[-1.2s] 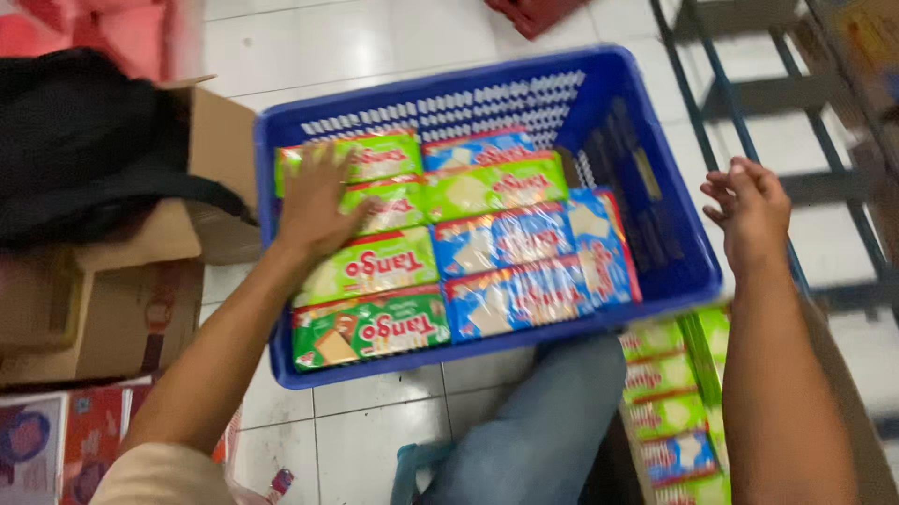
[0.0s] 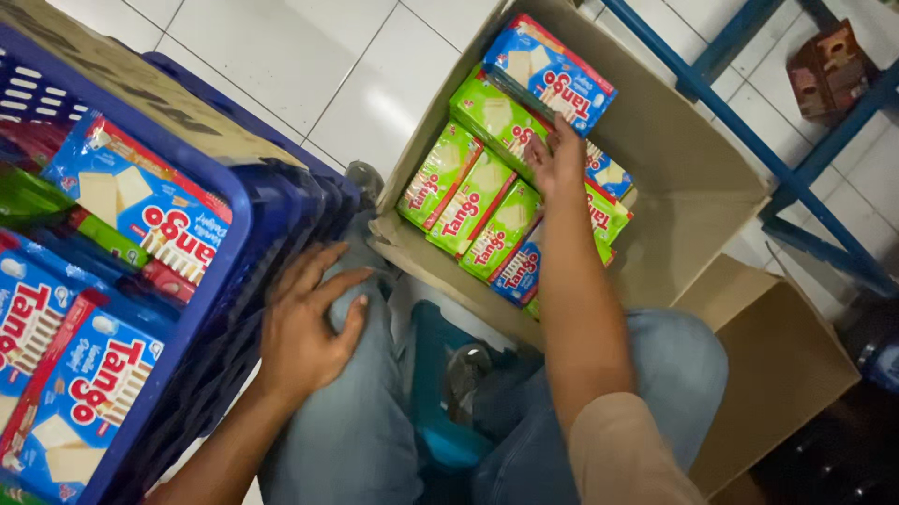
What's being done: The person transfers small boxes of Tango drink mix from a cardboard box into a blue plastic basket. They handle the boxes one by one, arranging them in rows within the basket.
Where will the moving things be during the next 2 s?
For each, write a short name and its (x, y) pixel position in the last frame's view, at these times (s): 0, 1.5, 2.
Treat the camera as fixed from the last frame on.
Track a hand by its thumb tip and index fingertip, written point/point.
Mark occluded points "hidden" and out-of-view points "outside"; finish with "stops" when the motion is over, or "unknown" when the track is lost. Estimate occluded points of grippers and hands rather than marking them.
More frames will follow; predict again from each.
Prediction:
blue Tango vanilla pack: (549, 74) outside outside
left hand: (364, 303)/(373, 278) outside outside
right hand: (562, 120)/(565, 132) outside outside

